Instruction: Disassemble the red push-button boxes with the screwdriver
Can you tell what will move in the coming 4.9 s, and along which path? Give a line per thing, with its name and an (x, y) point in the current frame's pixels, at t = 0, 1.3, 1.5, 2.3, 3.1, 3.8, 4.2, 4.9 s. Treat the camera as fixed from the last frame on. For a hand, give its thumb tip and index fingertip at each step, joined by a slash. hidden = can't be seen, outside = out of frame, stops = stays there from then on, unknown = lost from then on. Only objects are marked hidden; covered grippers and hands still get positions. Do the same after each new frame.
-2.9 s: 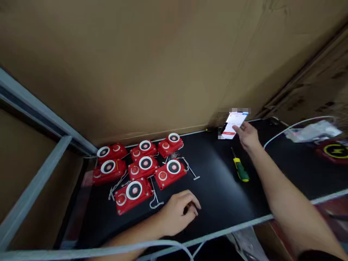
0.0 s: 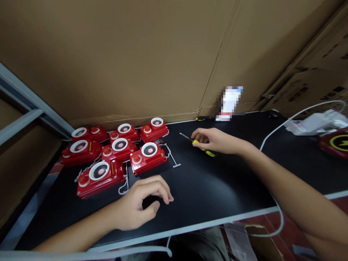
green and yellow screwdriver: (201, 146) (187, 145) stops
small T-shaped metal hammer: (173, 159) (173, 159) (179, 160) (170, 177) (168, 180) (174, 183) (176, 186) (176, 187)
white string: (167, 150) (167, 150) (167, 150) (166, 167) (163, 172) (169, 178) (170, 180) (168, 178)
left hand: (160, 204)/(168, 208) (155, 195)/(166, 196) (155, 193)/(164, 195) (163, 185)/(163, 168) (158, 176)/(160, 190) (166, 183)/(168, 195) (166, 185)/(168, 196) (163, 180)/(163, 193)
right hand: (194, 147)/(192, 142) (179, 167)/(185, 166) (183, 164)/(186, 164) (177, 187)/(180, 192) (179, 189)/(183, 193) (168, 178)/(164, 175) (173, 175)/(171, 177) (173, 172)/(173, 175)

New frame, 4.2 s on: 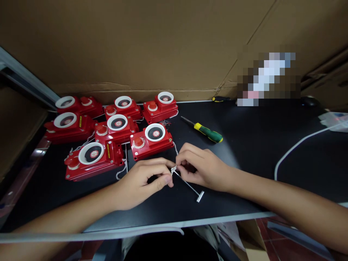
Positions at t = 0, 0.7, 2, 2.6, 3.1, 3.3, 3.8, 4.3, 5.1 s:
small T-shaped metal hammer: (189, 185) (187, 186) (192, 193) (192, 193) (192, 196) (191, 198) stops
white string: (174, 168) (172, 165) (171, 171) (172, 173) (169, 171) (170, 171) (172, 160) (171, 156) (172, 159)
left hand: (172, 176)/(173, 188) (168, 171)/(167, 184) (163, 170)/(170, 172) (167, 175)/(169, 177) (163, 181)/(165, 180) (165, 181)/(165, 180) (168, 178)/(167, 178) (169, 181)/(168, 179) (170, 180)/(165, 173)
right hand: (180, 165)/(178, 167) (180, 160)/(180, 165) (175, 173)/(174, 175) (175, 173)/(173, 174) (172, 176)/(170, 176) (174, 177)/(172, 177) (175, 175)/(174, 176) stops

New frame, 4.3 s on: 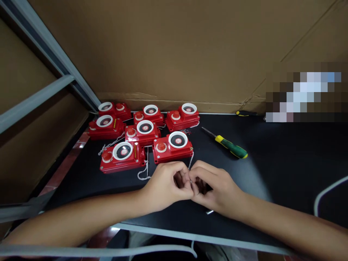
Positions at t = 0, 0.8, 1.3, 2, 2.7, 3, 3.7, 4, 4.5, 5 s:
small T-shaped metal hammer: (209, 212) (211, 210) (210, 210) (210, 210) (211, 211) (211, 210) (212, 209) (212, 209) (212, 209) (201, 190)
white string: (190, 163) (191, 167) (191, 165) (188, 177) (190, 168) (187, 178) (189, 176) (188, 178) (187, 177) (191, 178)
left hand: (188, 188)/(188, 186) (190, 187)/(186, 179) (188, 189)/(185, 176) (186, 185)/(182, 173) (188, 188)/(185, 175) (188, 186)/(183, 174) stops
right hand: (194, 183)/(191, 186) (195, 182)/(194, 185) (192, 182)/(187, 184) (193, 182)/(193, 180) (193, 181)/(187, 184) (193, 182)/(191, 183) (193, 179)/(189, 184) (194, 180)/(192, 186) (193, 179)/(194, 183) (204, 185)/(209, 185)

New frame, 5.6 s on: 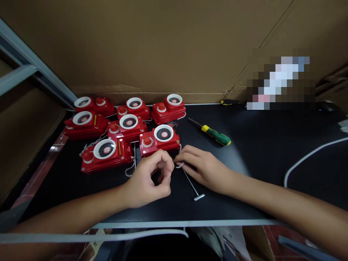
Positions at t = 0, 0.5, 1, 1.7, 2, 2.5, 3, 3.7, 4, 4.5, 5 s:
small T-shaped metal hammer: (191, 183) (198, 178) (190, 165) (188, 149) (187, 156) (183, 165) (183, 167) (184, 168) hidden hidden hidden
white string: (179, 165) (184, 165) (183, 165) (180, 150) (179, 157) (177, 165) (178, 166) (179, 167) (178, 166) (177, 168) (187, 165)
left hand: (171, 178)/(168, 173) (165, 173)/(177, 167) (169, 169)/(184, 162) (169, 161)/(174, 167) (171, 164)/(176, 162) (174, 163)/(174, 165) (176, 168)/(175, 169) (178, 170)/(176, 172) (178, 167)/(170, 172) (167, 168)/(169, 174) (177, 175)/(181, 183)
right hand: (181, 165)/(176, 164) (192, 166)/(193, 166) (198, 167)/(194, 169) (193, 151)/(188, 152) (191, 160)/(182, 161) (188, 168)/(179, 168) (186, 168)/(182, 168) (183, 170)/(184, 172) (186, 168)/(190, 173) (186, 168)/(184, 166) (201, 155)/(205, 155)

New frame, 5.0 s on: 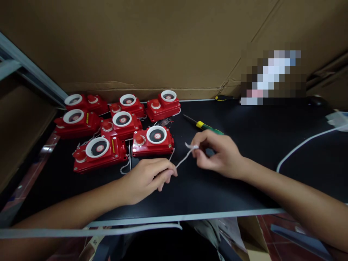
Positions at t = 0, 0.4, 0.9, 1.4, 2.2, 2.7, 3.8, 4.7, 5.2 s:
green and yellow screwdriver: (207, 128) (207, 128) (207, 128) (207, 128) (207, 124) (214, 105) (222, 121) (221, 119) (223, 118)
white string: (182, 161) (175, 168) (176, 168) (174, 161) stops
left hand: (172, 172)/(176, 179) (173, 178)/(175, 183) (172, 177)/(178, 179) (151, 156)/(166, 154) (161, 154)/(156, 128) (164, 154)/(148, 126) (164, 153)/(150, 128) (164, 152)/(148, 129) (163, 150)/(147, 128)
right hand: (195, 151)/(198, 151) (234, 97)/(234, 96) (237, 100)/(233, 96) (218, 113)/(211, 117) (199, 124)/(198, 118) (216, 109)/(218, 105) (229, 103)/(228, 114) (228, 112)/(228, 110) (229, 112)/(230, 112)

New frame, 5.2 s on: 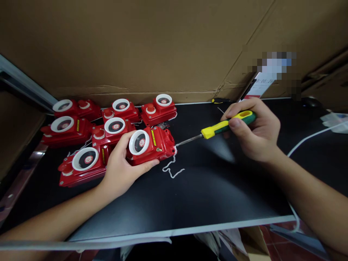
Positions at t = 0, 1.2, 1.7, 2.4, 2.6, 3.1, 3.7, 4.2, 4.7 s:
green and yellow screwdriver: (220, 128) (209, 130) (208, 134) (206, 133) stops
right hand: (227, 120)/(227, 119) (218, 120)/(211, 121) (212, 118)/(204, 126) (213, 122)/(203, 123) (211, 120)/(205, 124) (217, 131)/(210, 114) (213, 130)/(209, 117) (211, 120)/(202, 119) (218, 130)/(206, 111)

